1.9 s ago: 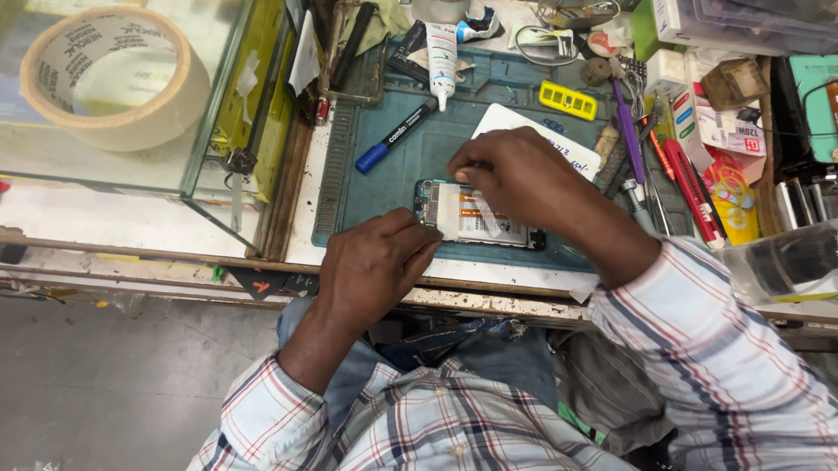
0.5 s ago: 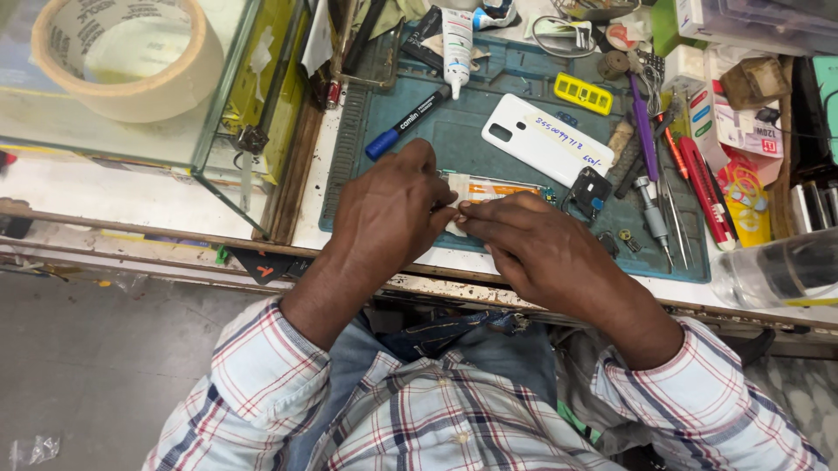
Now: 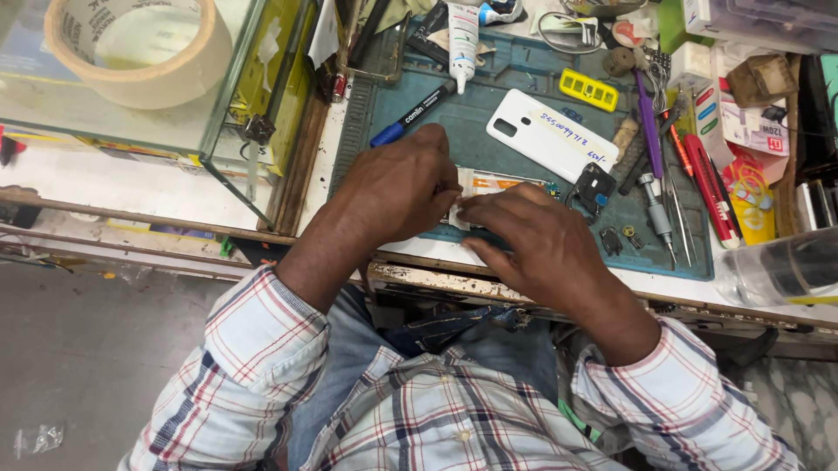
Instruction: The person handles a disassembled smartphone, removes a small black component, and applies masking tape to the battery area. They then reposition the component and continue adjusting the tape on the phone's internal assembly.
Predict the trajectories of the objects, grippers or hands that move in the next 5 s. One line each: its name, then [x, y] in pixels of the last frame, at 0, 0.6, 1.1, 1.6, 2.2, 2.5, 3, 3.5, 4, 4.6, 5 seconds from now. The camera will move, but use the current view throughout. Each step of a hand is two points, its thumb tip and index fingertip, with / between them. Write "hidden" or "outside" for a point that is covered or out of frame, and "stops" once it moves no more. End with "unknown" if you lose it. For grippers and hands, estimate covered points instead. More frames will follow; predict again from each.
strip of beige masking tape: [463, 196] [462, 192] [462, 189] [465, 187] [462, 185] [462, 184] [470, 179] [473, 179] [465, 187] stops
left hand: [453, 196]/[446, 191] [452, 198]/[446, 189] [451, 201]/[442, 191] [450, 199]/[443, 187] [446, 202]/[446, 188] [449, 198]/[441, 184] [461, 183]/[458, 151] [460, 181]/[460, 149] [457, 189]/[450, 174] [429, 227]/[427, 190] [419, 216]/[420, 187]
right hand: [469, 244]/[468, 217] [470, 222]/[475, 210] [471, 216]/[478, 207] [473, 214]/[479, 204] [471, 207]/[474, 197] [469, 211]/[476, 200] [475, 213]/[477, 201] [477, 216]/[481, 202] [475, 212]/[482, 204] [501, 227]/[502, 197] [492, 239]/[492, 179]

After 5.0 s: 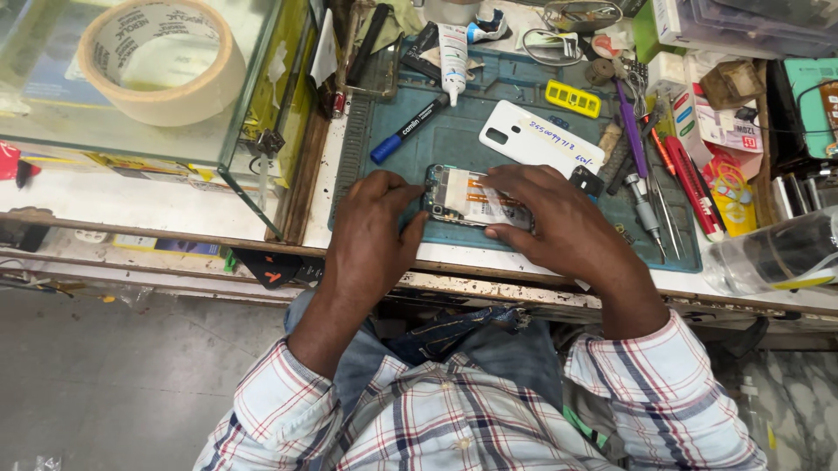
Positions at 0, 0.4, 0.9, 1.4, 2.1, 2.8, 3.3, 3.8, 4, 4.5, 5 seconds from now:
small thin metal blade: hidden hidden hidden hidden hidden hidden hidden [531, 195] [485, 197] [470, 193] [453, 192]
left hand: [419, 216]/[418, 189] [414, 204]/[415, 181] [409, 205]/[411, 184] [411, 205]/[414, 192] [410, 207]/[412, 195] [415, 209]/[414, 195] [416, 210]/[416, 197] [443, 215]/[446, 193] [445, 213]/[442, 204] [442, 224]/[439, 213] [449, 214]/[427, 220]
right hand: [489, 236]/[486, 179] [490, 232]/[491, 175] [591, 155]/[587, 121] [582, 249]/[588, 242] [585, 251]/[590, 246] [583, 253]/[585, 245] [581, 261]/[588, 251] [535, 198]/[541, 186] [498, 203]/[501, 179] [483, 201]/[477, 189] [464, 198]/[461, 185]

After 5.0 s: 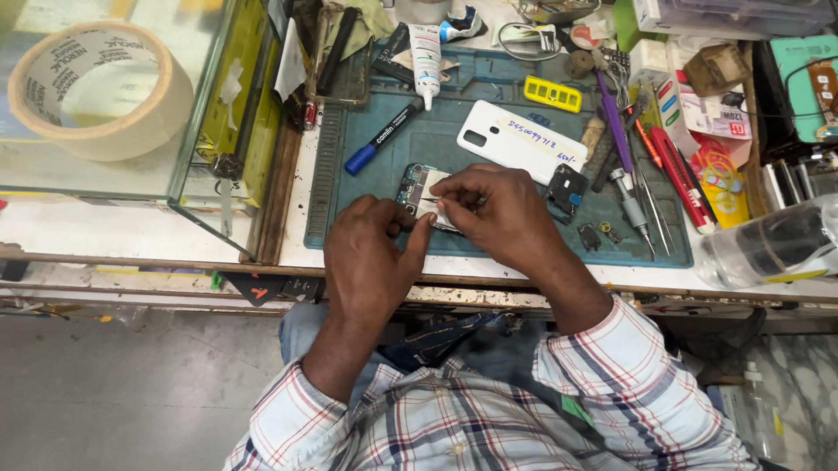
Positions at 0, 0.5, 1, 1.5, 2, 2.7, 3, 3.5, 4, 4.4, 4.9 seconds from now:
left hand: [427, 222]/[406, 230] [428, 223]/[412, 229] [433, 223]/[419, 231] stops
right hand: [442, 205]/[440, 191] [445, 201]/[445, 194] [444, 209]/[444, 202] [442, 210]/[444, 203] [447, 215]/[444, 204] [448, 217]/[444, 206] [447, 218]/[444, 207] [447, 216]/[443, 207] [449, 218]/[445, 208] stops

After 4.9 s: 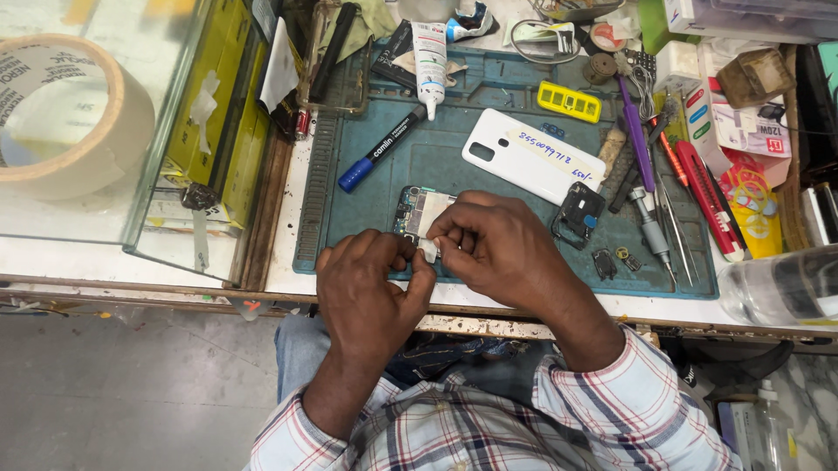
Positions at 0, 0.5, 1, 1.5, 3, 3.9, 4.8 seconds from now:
right hand: [439, 249]/[441, 239] [440, 250]/[442, 239] [440, 249]/[441, 238] [441, 240]/[442, 232] [457, 256]/[435, 236] [453, 258]/[439, 239] [448, 246]/[444, 231]

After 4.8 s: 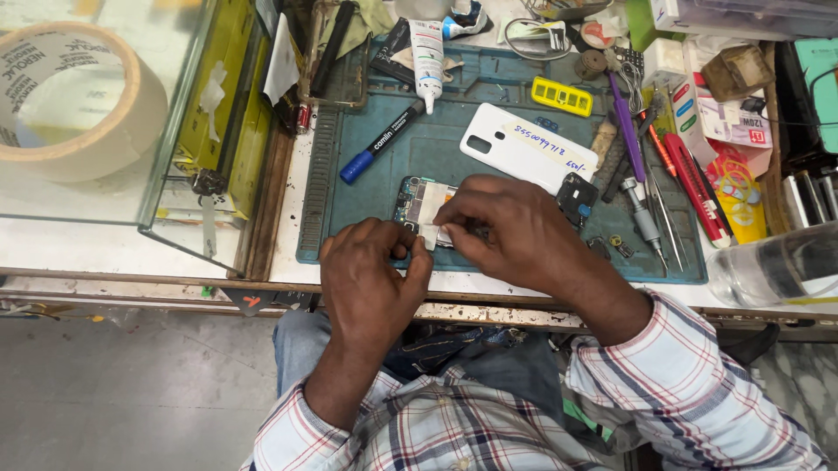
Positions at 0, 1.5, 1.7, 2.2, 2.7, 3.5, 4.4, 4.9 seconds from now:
left hand: [420, 244]/[407, 251] [410, 244]/[410, 225] [408, 241]/[408, 229] [409, 242]/[409, 236] stops

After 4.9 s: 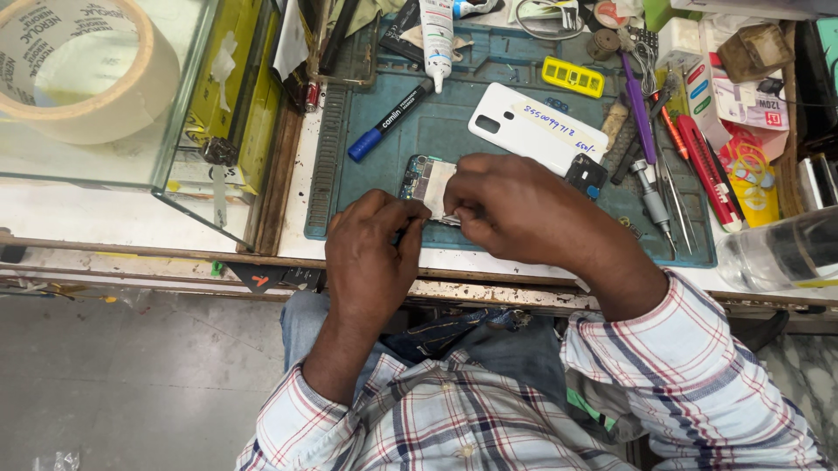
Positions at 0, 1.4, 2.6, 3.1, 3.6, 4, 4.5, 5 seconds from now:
left hand: [420, 221]/[421, 214] [416, 224]/[416, 216] [405, 177]/[419, 172] [419, 209]/[418, 199] [417, 195]/[415, 191] [412, 197]/[415, 191] [413, 196]/[414, 191] [415, 191]/[420, 186]

